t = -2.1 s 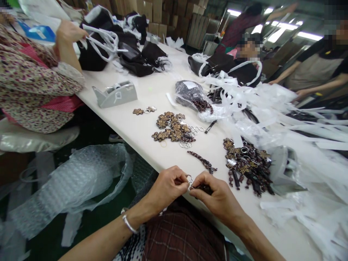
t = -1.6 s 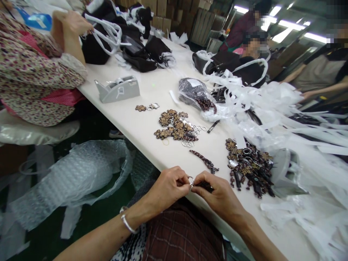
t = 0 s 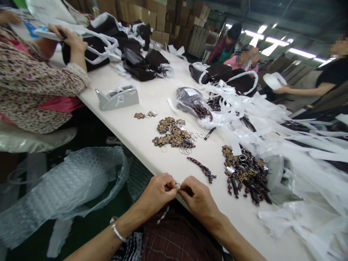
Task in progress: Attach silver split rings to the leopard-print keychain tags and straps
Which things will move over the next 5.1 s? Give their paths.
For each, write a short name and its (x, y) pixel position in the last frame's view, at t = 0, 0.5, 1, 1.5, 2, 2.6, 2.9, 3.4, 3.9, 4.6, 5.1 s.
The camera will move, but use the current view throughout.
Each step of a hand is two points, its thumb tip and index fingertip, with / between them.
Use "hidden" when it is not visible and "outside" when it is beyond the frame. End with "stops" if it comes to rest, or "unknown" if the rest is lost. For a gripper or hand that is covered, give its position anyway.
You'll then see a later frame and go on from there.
silver split ring: (178, 186) (178, 185) (175, 176) (178, 177) (181, 179) (199, 187) (253, 170) hidden hidden hidden hidden
leopard-print flower tag: (187, 191) (182, 186) (177, 180) (179, 180) (182, 179) (198, 204) (253, 177) hidden hidden hidden hidden
dark beaded strap: (202, 168) (202, 168) (190, 160) (194, 188) (194, 186) (218, 214) (266, 190) hidden hidden hidden hidden
long dark beaded strap: hidden hidden hidden hidden hidden hidden hidden (195, 145) (188, 168) (191, 168) (189, 163)
silver split ring: hidden hidden hidden hidden hidden hidden hidden hidden hidden (188, 149) (188, 159)
left hand: (174, 189)/(176, 193) (174, 188)/(176, 193) (174, 180)/(172, 183) (177, 178)/(176, 181) (177, 181)/(178, 185) (201, 186)/(201, 190) (183, 160)/(185, 163) (191, 145)/(191, 146) (182, 154)/(183, 155) (183, 154)/(185, 152) (191, 157)/(186, 157)
right hand: (180, 190)/(181, 193) (183, 186)/(181, 191) (190, 159)/(189, 160) (185, 182)/(180, 183) (185, 182)/(181, 173) (198, 193)/(200, 197) (254, 172)/(252, 168) (201, 171)/(198, 171) (197, 165)/(195, 167) (201, 165)/(199, 166) (200, 163)/(196, 163)

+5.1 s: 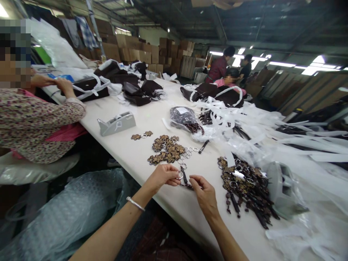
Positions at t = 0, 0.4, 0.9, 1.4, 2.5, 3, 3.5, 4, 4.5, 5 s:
silver split ring: (180, 175) (184, 180) (184, 186) (182, 189) hidden hidden (168, 173) (167, 172) (169, 179) (166, 181)
bunch of dark beaded straps: hidden hidden hidden (192, 126) (186, 120) (186, 124) (193, 123) (191, 164) (187, 165) (184, 165)
left hand: (182, 173)/(179, 173) (187, 177)/(181, 176) (186, 184)/(183, 183) (183, 194)/(180, 193) unknown
right hand: (192, 178)/(189, 178) (189, 184)/(185, 177) (185, 188)/(183, 188) (185, 188)/(180, 187) (190, 125)/(188, 125) (190, 126)/(188, 123) (194, 124)/(194, 123) (193, 166)/(190, 159) (187, 167)/(185, 166) (189, 165)/(188, 165)

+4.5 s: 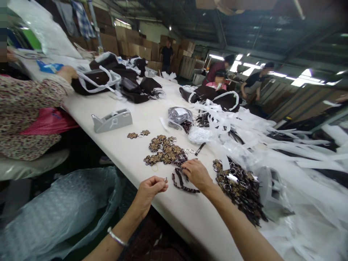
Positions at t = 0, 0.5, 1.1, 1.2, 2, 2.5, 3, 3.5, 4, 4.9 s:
silver split ring: (166, 181) (163, 182) (155, 179) (155, 180) (167, 186) (173, 187) (178, 190) (181, 195) stops
leopard-print flower tag: hidden hidden (169, 155) (168, 154) (185, 178) (189, 183) (193, 195) (192, 203) (191, 203) (191, 207)
left hand: (166, 181)/(165, 184) (163, 183)/(163, 186) (156, 180)/(157, 182) (155, 180)/(156, 182) (168, 188)/(168, 190) (175, 191)/(174, 192) (179, 194)/(179, 197) (180, 197)/(184, 199) (177, 197)/(183, 201) (177, 199)/(181, 202)
right hand: (183, 169)/(182, 168) (185, 166)/(184, 166) (167, 161)/(163, 155) (167, 161)/(161, 155) (183, 172)/(183, 170) (188, 175)/(189, 176) (189, 188)/(190, 186) (185, 200)/(185, 199) (184, 199)/(185, 199) (183, 203)/(180, 200)

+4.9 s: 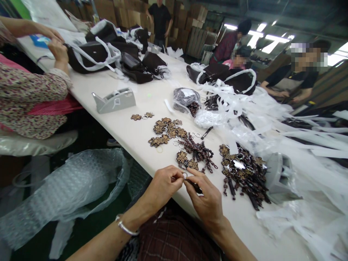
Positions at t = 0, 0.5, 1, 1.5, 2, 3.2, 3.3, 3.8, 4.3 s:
leopard-print flower tag: (196, 186) (200, 186) (185, 182) (182, 181) (182, 181) (181, 182) (181, 183) (183, 182) (184, 180)
dark beaded strap: hidden hidden hidden (205, 164) (211, 172) (198, 188) (201, 190) (194, 188) (197, 188)
right hand: (188, 182)/(185, 180) (191, 181)/(190, 178) (208, 170)/(205, 169) (208, 169)/(201, 169) (212, 173)/(207, 171) (195, 188)/(194, 189) (194, 188)/(193, 188) (187, 185)/(186, 187) (188, 185)/(186, 185)

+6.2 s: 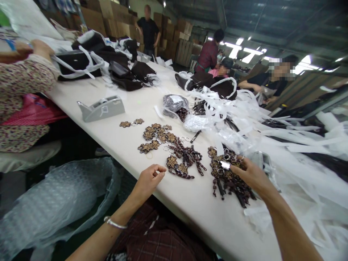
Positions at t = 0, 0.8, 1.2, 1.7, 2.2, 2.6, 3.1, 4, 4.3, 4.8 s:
silver split ring: hidden hidden hidden hidden (166, 146) (166, 172) (168, 178) (167, 186) (167, 186) (164, 188)
left hand: (164, 172)/(166, 172) (146, 161)/(148, 160) (150, 154)/(152, 152) (166, 147)/(168, 150) (164, 149)/(166, 149) (165, 174)/(163, 175) (166, 177)/(164, 178) (168, 184)/(167, 185) (168, 185)/(165, 187) (164, 188)/(162, 191)
right hand: (231, 162)/(235, 159) (185, 168)/(184, 158) (188, 169)/(188, 166) (192, 167)/(190, 166) (185, 172)/(183, 166) (172, 170)/(169, 171) (172, 176)/(170, 181) (170, 182)/(170, 185) (169, 184)/(169, 186) (175, 178)/(175, 180)

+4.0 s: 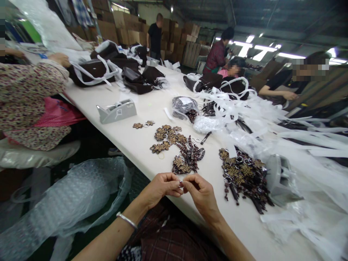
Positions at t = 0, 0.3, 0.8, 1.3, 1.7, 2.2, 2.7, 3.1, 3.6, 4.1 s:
leopard-print flower tag: (185, 168) (185, 168) (185, 168) (186, 167) (193, 163) (201, 185) (199, 184) (201, 192) (192, 195) (195, 193)
silver split ring: (181, 185) (181, 186) (178, 187) (176, 182) (175, 180) (177, 182) (178, 182) (178, 180) (182, 185) (182, 186)
left hand: (182, 183)/(180, 184) (182, 185)/(179, 186) (179, 187)/(176, 190) (177, 183)/(173, 186) (176, 179)/(173, 183) (178, 182)/(175, 185) (179, 183)/(176, 186) (179, 184)/(177, 186) (180, 188)/(184, 191) (179, 189)/(183, 192)
right hand: (184, 181)/(184, 185) (183, 183)/(183, 186) (188, 178)/(188, 180) (189, 169)/(185, 167) (198, 162)/(198, 162) (206, 181)/(204, 178) (199, 185)/(197, 183) (193, 186)/(194, 187) (183, 191)/(185, 191) (186, 189)/(184, 189)

